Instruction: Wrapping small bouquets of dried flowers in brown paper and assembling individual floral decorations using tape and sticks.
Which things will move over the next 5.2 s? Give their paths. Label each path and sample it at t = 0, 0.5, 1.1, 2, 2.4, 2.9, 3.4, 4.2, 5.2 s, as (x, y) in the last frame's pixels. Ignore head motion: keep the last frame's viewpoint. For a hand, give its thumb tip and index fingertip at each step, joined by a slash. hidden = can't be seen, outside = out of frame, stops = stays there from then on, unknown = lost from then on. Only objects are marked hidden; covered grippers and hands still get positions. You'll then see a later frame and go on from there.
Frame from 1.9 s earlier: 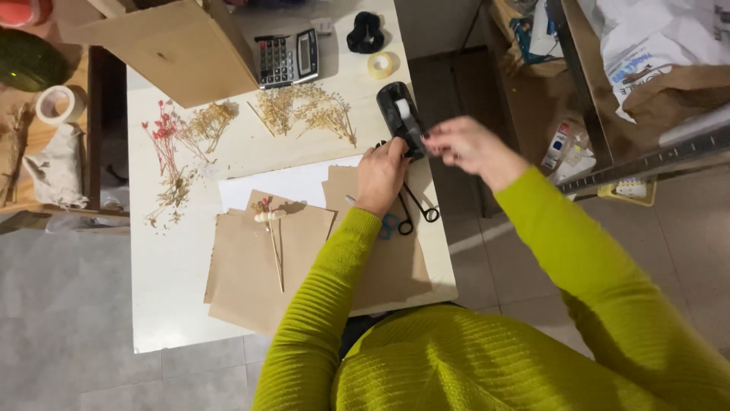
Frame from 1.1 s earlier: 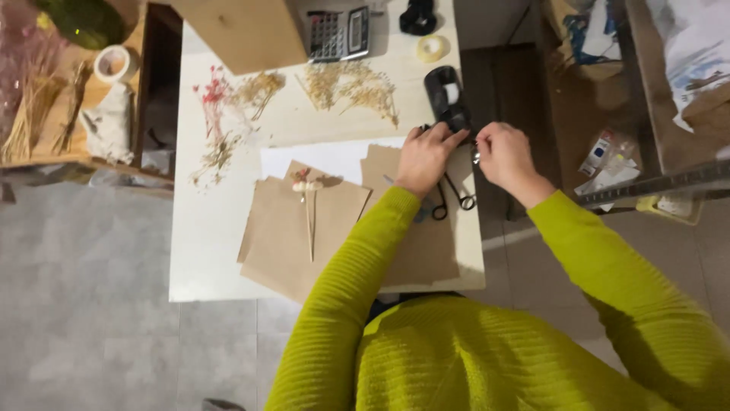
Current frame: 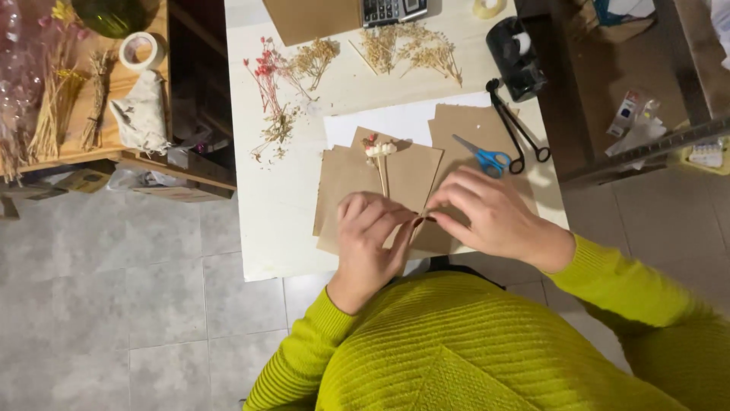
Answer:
cream and pink flower on a stick with dried sprigs: (381, 160) (381, 160) (381, 160) (381, 160) (381, 160) (381, 160) (381, 160) (381, 160) (380, 181)
brown paper wrapping sheet: (394, 183) (394, 183) (394, 183) (394, 183) (394, 183) (394, 183) (394, 183) (394, 183) (387, 215)
piece of clear tape: (421, 215) (389, 207) (380, 185) (378, 185) (377, 186) (375, 187) hidden hidden hidden
left hand: (416, 220)/(411, 215) (371, 215)/(369, 213) (365, 196)/(365, 192) (368, 190)/(361, 190) (368, 190)/(359, 192) (368, 190)/(353, 189) (354, 191)/(348, 189) (340, 212)/(335, 199) (353, 232)/(351, 227)
right hand: (435, 216)/(440, 199) (407, 203)/(407, 197) (393, 183)/(394, 179) (389, 181)/(397, 180) (387, 182)/(395, 182) (383, 184)/(394, 182) (391, 179)/(399, 177) (443, 166)/(441, 150) (420, 166)/(417, 160)

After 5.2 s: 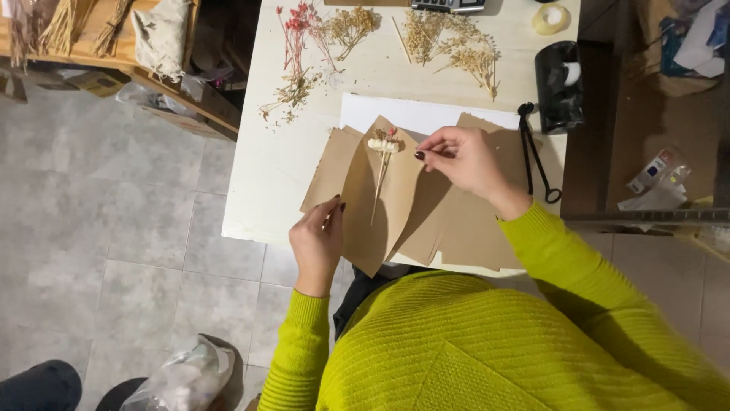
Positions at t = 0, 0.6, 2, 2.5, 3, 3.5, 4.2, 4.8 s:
cream and pink flower on a stick with dried sprigs: (382, 160) (382, 157) (386, 156) (386, 156) (379, 143) (383, 137) (385, 151) (384, 157)
brown paper wrapping sheet: (379, 196) (375, 194) (372, 184) (372, 184) (384, 181) (389, 166) (404, 170) (406, 191)
piece of clear tape: hidden hidden (563, 116) (582, 120) (609, 126) hidden hidden hidden
left hand: (338, 205)/(337, 199) (330, 207)/(323, 196) (553, 118)/(570, 99) (539, 124)/(568, 107) (358, 139)/(369, 128) (326, 184)/(324, 167) (355, 168)/(385, 117) (352, 181)/(385, 122)
right hand: (424, 155)/(423, 148) (414, 145)/(418, 142) (568, 127)/(566, 127) (667, 167)/(668, 166) (574, 173)/(592, 162) (321, 240)/(344, 182) (408, 222)/(440, 197) (449, 173)/(494, 134)

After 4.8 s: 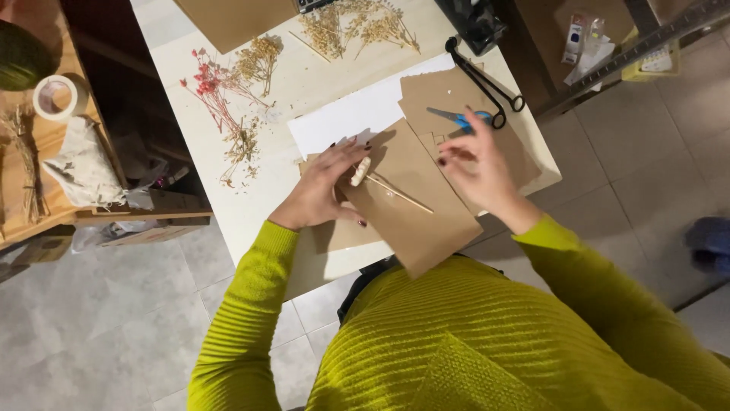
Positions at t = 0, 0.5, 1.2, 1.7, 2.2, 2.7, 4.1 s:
cream and pink flower on a stick with dried sprigs: (374, 179) (377, 177) (371, 179) (375, 156) (381, 130) (374, 137) (340, 105)
brown paper wrapping sheet: (411, 200) (408, 201) (411, 213) (407, 212) (385, 180) (376, 185) (386, 146)
piece of clear tape: hidden (448, 103) hidden hidden hidden hidden (468, 130)
left hand: (361, 218)/(366, 149) (359, 192)/(360, 123) (355, 196)/(371, 161) (355, 197)/(366, 148) (324, 150)/(336, 121) (330, 142)/(373, 122) (370, 157)/(354, 109)
right hand: (443, 165)/(467, 111) (427, 158)/(453, 106) (391, 171)/(399, 112) (374, 182)/(364, 115) (430, 111)/(393, 126) (421, 115)/(433, 70) (433, 189)/(467, 147)

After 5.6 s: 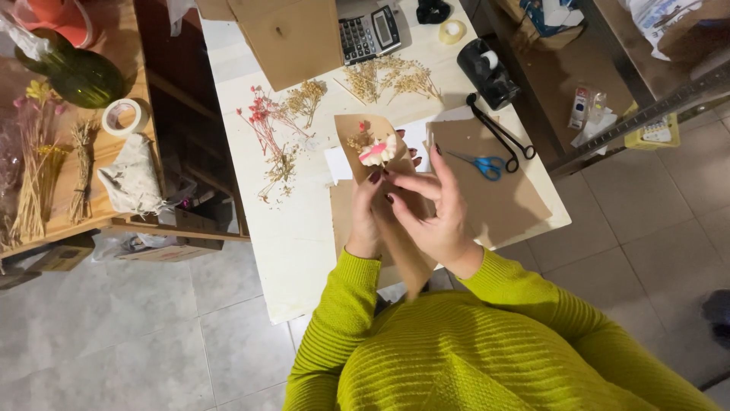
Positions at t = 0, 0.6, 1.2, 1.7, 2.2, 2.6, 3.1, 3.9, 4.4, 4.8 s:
cream and pink flower on a stick with dried sprigs: (376, 150) (374, 147) (357, 148) (350, 141) (357, 146) (362, 160) (381, 176) (407, 198) stops
brown paper wrapping sheet: (386, 200) (384, 197) (373, 195) (367, 203) (372, 193) (373, 199) (380, 205) stops
piece of clear tape: (433, 140) (449, 141) hidden hidden (442, 143) (437, 138) hidden hidden hidden hidden
left hand: (379, 175)/(381, 137) (346, 164)/(371, 141) (318, 156)/(355, 134) (313, 146)/(363, 131) (326, 145)/(354, 134) (327, 156)/(353, 143) (366, 165)/(384, 156) (391, 176)/(395, 163) (353, 207)/(359, 195) (417, 259)/(415, 244)
right hand: (396, 197)/(437, 148) (403, 196)/(447, 154) (383, 201)/(415, 168) (375, 241)/(389, 174) (400, 195)/(438, 155) (406, 189)/(441, 144) (441, 188)/(477, 135) (454, 224)/(446, 190) (453, 206)/(458, 161) (454, 222)/(440, 185)

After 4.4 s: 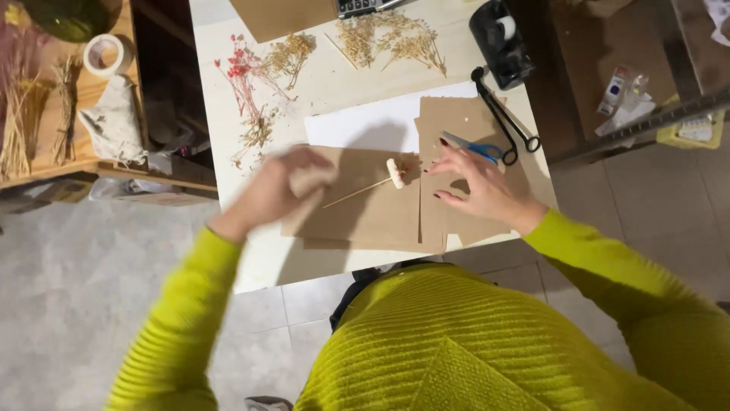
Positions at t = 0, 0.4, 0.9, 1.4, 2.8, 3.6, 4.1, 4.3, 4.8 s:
brown paper wrapping sheet: (356, 196) (356, 196) (356, 196) (335, 189) (338, 177) (325, 179) (307, 182) (305, 180) (308, 175)
left hand: (319, 186)/(328, 174) (384, 249)/(385, 232) (384, 236)/(386, 222) (377, 238)/(376, 225) (337, 205)/(321, 188) (312, 190)/(307, 169) (341, 208)/(337, 191) (333, 205)/(330, 191) (321, 199)/(321, 189)
right hand: (435, 194)/(442, 147) (434, 211)/(419, 172) (431, 213)/(423, 165) (427, 209)/(421, 158) (386, 153)/(373, 103) (374, 193)/(345, 154) (373, 191)/(333, 150) (372, 189)/(329, 148) (363, 204)/(322, 144)

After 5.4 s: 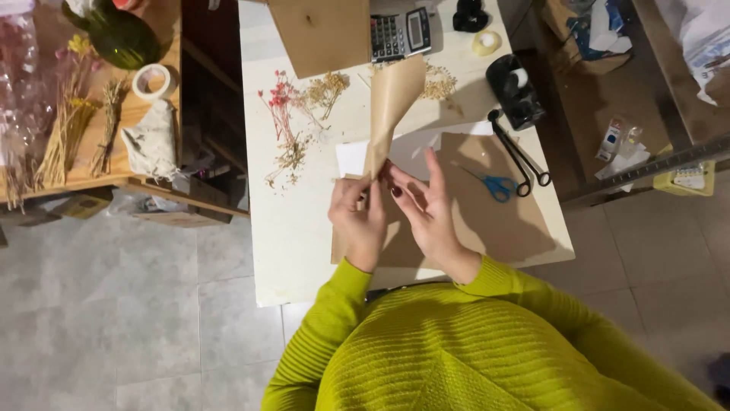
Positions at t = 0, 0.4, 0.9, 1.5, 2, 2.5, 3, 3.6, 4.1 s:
cream and pink flower on a stick with dried sprigs: hidden hidden (430, 55) (440, 130) (404, 90) (396, 98) (396, 118) (479, 67) (453, 75)
brown paper wrapping sheet: (390, 114) (388, 120) (414, 112) (442, 116) (398, 122) (403, 115) (404, 126) (466, 88) (455, 99)
left hand: (374, 182)/(372, 175) (406, 176)/(402, 163) (359, 208)/(350, 187) (397, 183)/(391, 157) (384, 154)/(378, 140) (400, 148)/(378, 139) (403, 153)/(387, 146) (414, 165)/(412, 127) (430, 162)/(425, 128)
right hand: (398, 194)/(429, 147) (403, 162)/(431, 123) (439, 137)/(458, 88) (439, 158)/(441, 99) (426, 145)/(476, 74) (431, 150)/(484, 93) (432, 147)/(487, 104) (450, 141)/(487, 70) (429, 146)/(474, 68)

